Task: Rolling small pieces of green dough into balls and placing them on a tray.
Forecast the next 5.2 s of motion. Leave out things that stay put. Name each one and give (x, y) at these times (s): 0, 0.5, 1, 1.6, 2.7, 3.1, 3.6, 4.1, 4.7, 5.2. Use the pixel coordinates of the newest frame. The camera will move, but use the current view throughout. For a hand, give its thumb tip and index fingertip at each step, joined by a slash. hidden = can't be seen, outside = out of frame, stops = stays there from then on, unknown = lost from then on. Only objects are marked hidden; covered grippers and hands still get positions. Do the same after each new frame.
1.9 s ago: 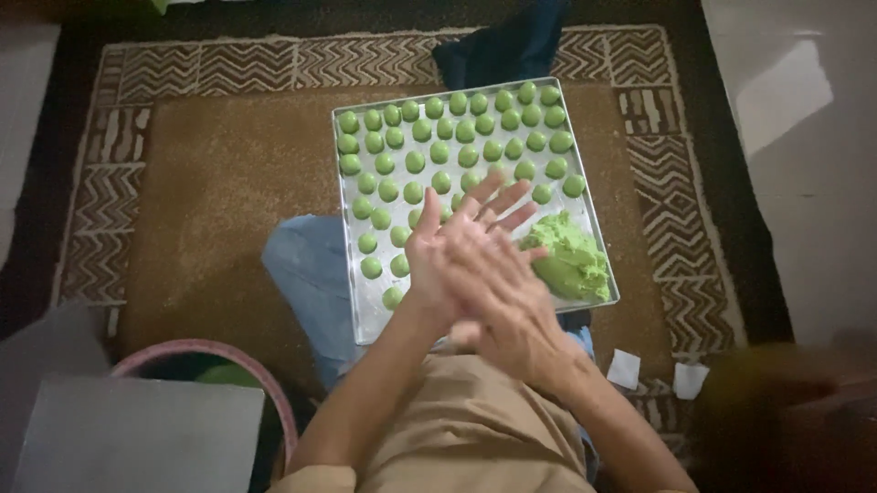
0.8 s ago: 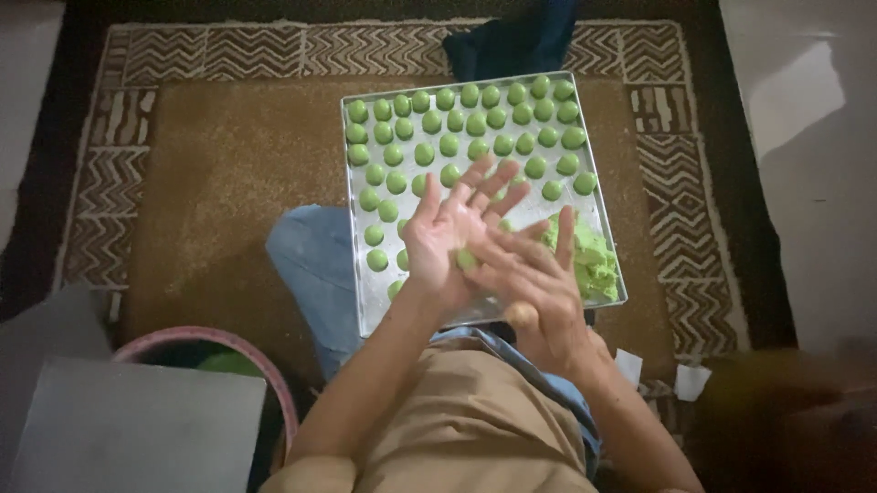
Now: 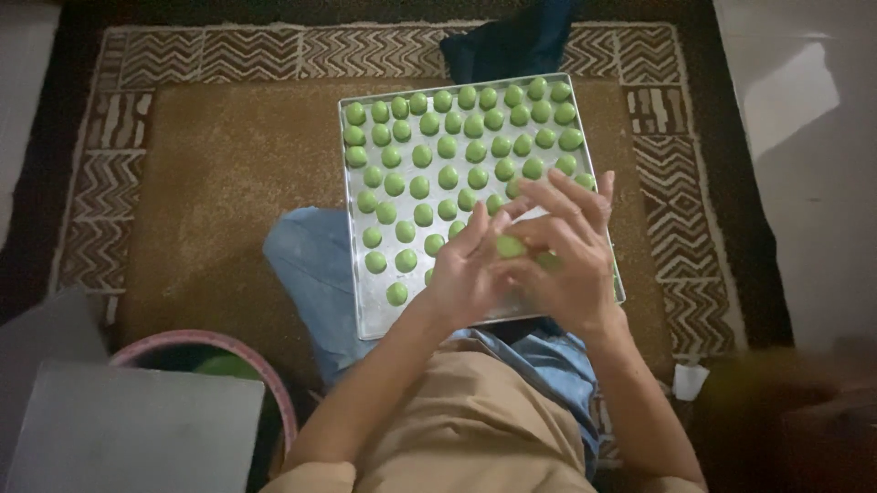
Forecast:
small green dough ball: (510, 246) (520, 236) (454, 259) (489, 234) (523, 211) stops
left hand: (481, 197)/(537, 195) (514, 222)/(537, 226) (425, 186)/(502, 170) (433, 193)/(511, 189) (413, 210)/(456, 191) (435, 217)/(468, 199) (500, 232)/(517, 209) (525, 242)/(540, 215) (537, 245)/(551, 220) (549, 245)/(573, 222)
right hand: (486, 271)/(506, 229) (504, 252)/(533, 208) (483, 367)/(420, 310) (483, 253)/(483, 212) (557, 206)/(556, 201) (547, 251)/(549, 238) (557, 259)/(562, 241) (603, 249)/(588, 224) (606, 257)/(602, 220) (563, 254)/(578, 217)

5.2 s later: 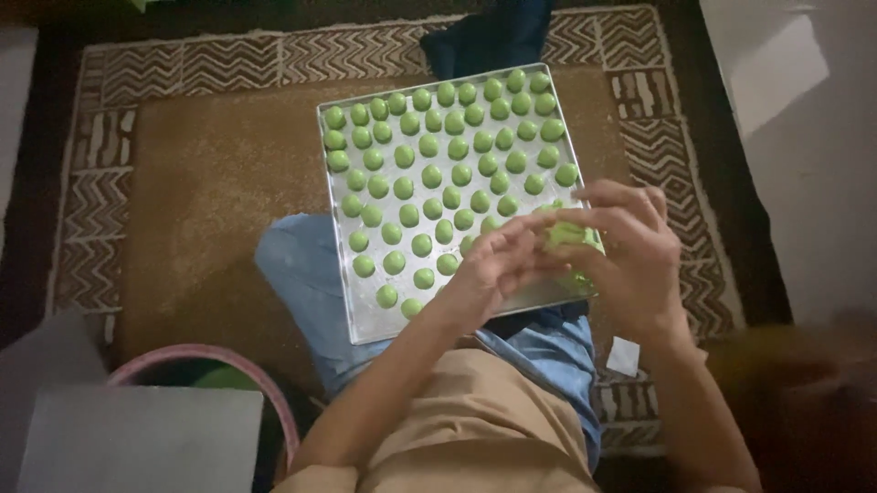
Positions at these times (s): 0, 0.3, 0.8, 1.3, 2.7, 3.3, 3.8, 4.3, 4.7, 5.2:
small green dough ball: (565, 236) (516, 235) hidden hidden hidden (404, 280) (437, 264) (412, 278) (385, 297) (357, 318)
left hand: (533, 238)/(556, 213) (462, 205)/(527, 199) (395, 173)/(483, 144) (421, 187)/(508, 161) (384, 183)/(452, 154) (357, 191)/(424, 159) (418, 238)/(454, 237) (264, 219)/(312, 185) (261, 238)/(301, 197) (263, 236)/(303, 199)
right hand: (545, 247)/(557, 208) (526, 241)/(516, 212) (483, 358)/(428, 281) (442, 330)/(432, 245) (470, 350)/(424, 290) (452, 347)/(400, 289) (407, 289)/(425, 228) (407, 296)/(393, 253) (333, 332)/(346, 308) (361, 301)/(356, 294)

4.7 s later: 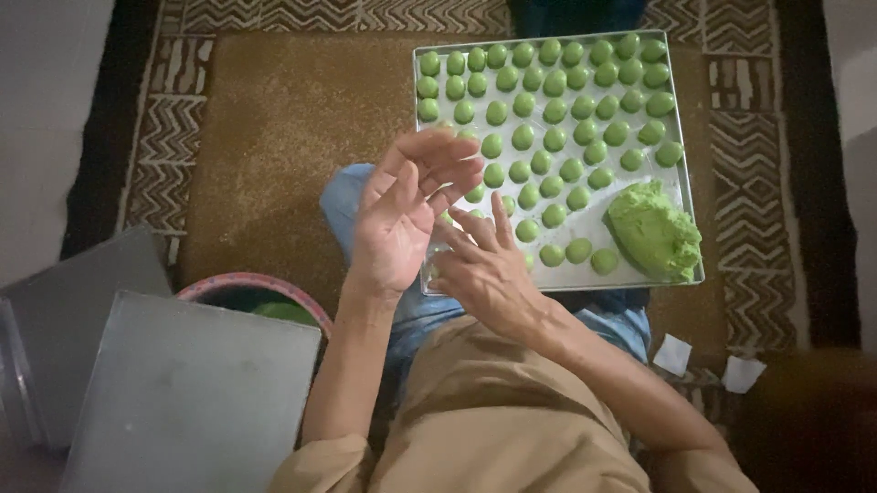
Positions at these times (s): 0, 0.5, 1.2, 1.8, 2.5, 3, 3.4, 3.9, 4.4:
small green dough ball: (493, 255) (453, 273) stops
small green dough ball: hidden hidden hidden hidden (708, 258) (768, 267) (697, 239) (661, 230) (655, 215)
left hand: (410, 168)/(444, 135) (413, 166)/(447, 137) (501, 177)/(527, 156) (715, 219)/(720, 178) (683, 209)/(689, 182) (678, 226)/(700, 196) (693, 238)/(714, 217) (667, 214)/(676, 204) (664, 214)/(677, 197)
right hand: (425, 282)/(438, 261) (450, 257)/(444, 250) (682, 247)/(687, 211) (670, 254)/(692, 242) (688, 267)/(709, 252) (750, 289)/(778, 258) (696, 250)/(709, 237) (686, 259)/(706, 226) (708, 240)/(714, 236)

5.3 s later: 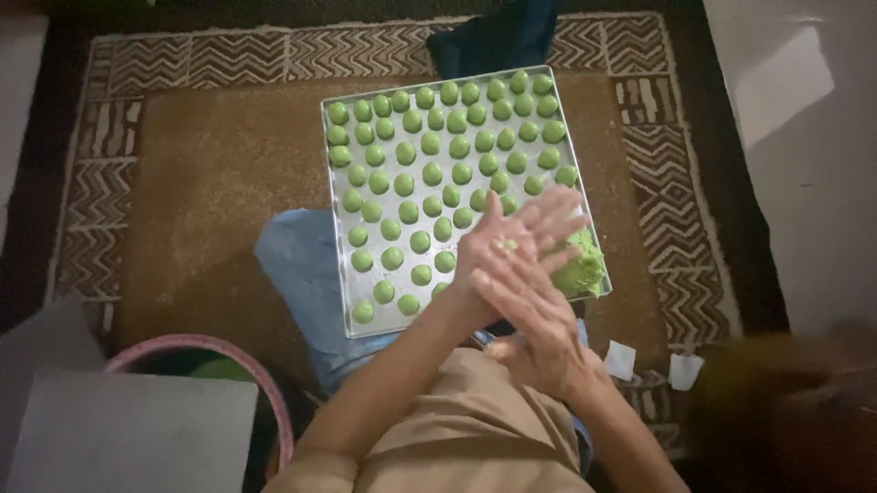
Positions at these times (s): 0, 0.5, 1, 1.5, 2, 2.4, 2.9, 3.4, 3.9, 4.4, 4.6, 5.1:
small green dough ball: (506, 246) (493, 252) (479, 258) (465, 264) (475, 261) (460, 274) (488, 252) (519, 248) (519, 250) (478, 249) (468, 255) (442, 271)
left hand: (487, 189)/(565, 188) (429, 178)/(523, 152) (452, 176)/(533, 162) (419, 174)/(493, 148) (420, 180)/(500, 158) (418, 173)/(489, 153) (449, 202)/(511, 198) (486, 219)/(525, 200) (499, 245)/(520, 225) (438, 189)/(494, 183) (412, 179)/(485, 161) (398, 175)/(460, 154)
right hand: (482, 356)/(471, 275) (499, 309)/(492, 246) (473, 361)/(450, 278) (489, 338)/(463, 276) (492, 319)/(476, 251) (490, 362)/(451, 288) (493, 263)/(479, 217) (483, 279)/(517, 235) (482, 281)/(536, 232) (454, 293)/(466, 222) (451, 368)/(421, 292) (483, 351)/(438, 283)

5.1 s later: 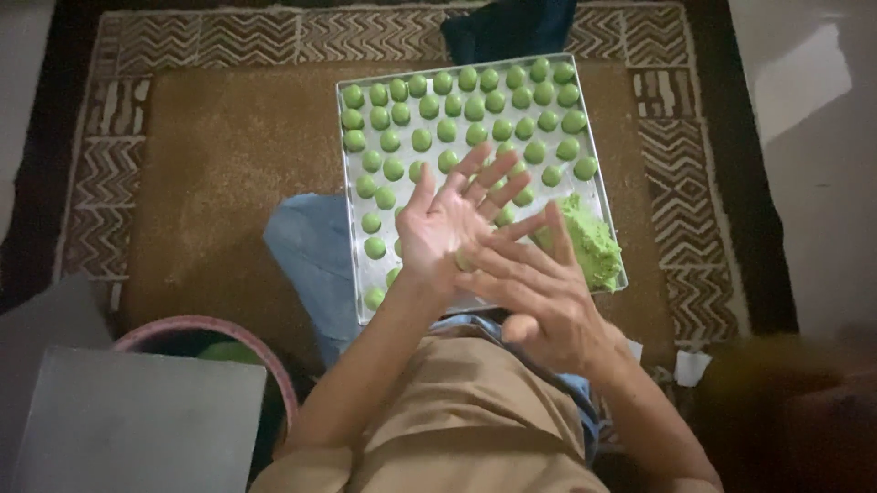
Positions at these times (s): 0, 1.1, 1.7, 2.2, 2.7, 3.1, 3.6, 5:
large lump of green dough: (585, 242) hidden hidden (559, 228) (624, 232) (594, 228) (599, 259) (563, 245)
small green dough ball: (463, 260) (521, 236) (513, 241) (513, 241) (513, 241) (513, 241) (513, 241) hidden
left hand: (419, 163)/(483, 144) (402, 190)/(445, 162) (417, 204)/(447, 178) (542, 324)/(561, 312) (533, 330)/(549, 314) (534, 326)/(553, 311) (524, 319)/(544, 306) (548, 256)/(575, 216)
right hand: (503, 343)/(458, 273) (514, 248)/(514, 227) (546, 248)/(537, 219) (550, 249)/(564, 221) (643, 240)/(671, 180) (600, 235)/(611, 210) (582, 278)/(594, 220) (579, 266)/(560, 245)

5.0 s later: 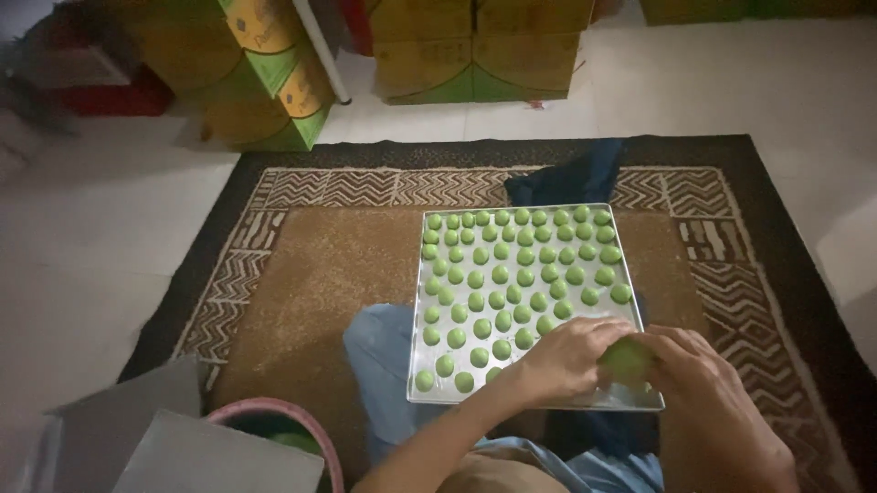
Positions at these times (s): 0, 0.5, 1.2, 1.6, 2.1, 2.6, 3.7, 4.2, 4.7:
large lump of green dough: (625, 362) (640, 362) (650, 353) (650, 353) (650, 353) (650, 353) (654, 353) (671, 356) (671, 356)
small piece of green dough: hidden (686, 345) (661, 338) (632, 354) (627, 354) (619, 359) (597, 351) hidden hidden
left hand: (611, 371)/(633, 335) (614, 359)/(636, 336) (645, 344)/(655, 320) (615, 337)/(633, 337) (610, 350)/(622, 332) (605, 341)/(631, 347) (592, 340)/(599, 310) (541, 306)/(612, 303) (526, 291)/(592, 287)
right hand: (643, 385)/(623, 362) (685, 357)/(690, 341) (668, 358)/(686, 338) (633, 363)/(638, 335) (624, 364)/(630, 335) (621, 370)/(623, 346) (648, 349)/(669, 315) (579, 379)/(570, 357) (565, 344)/(568, 317)

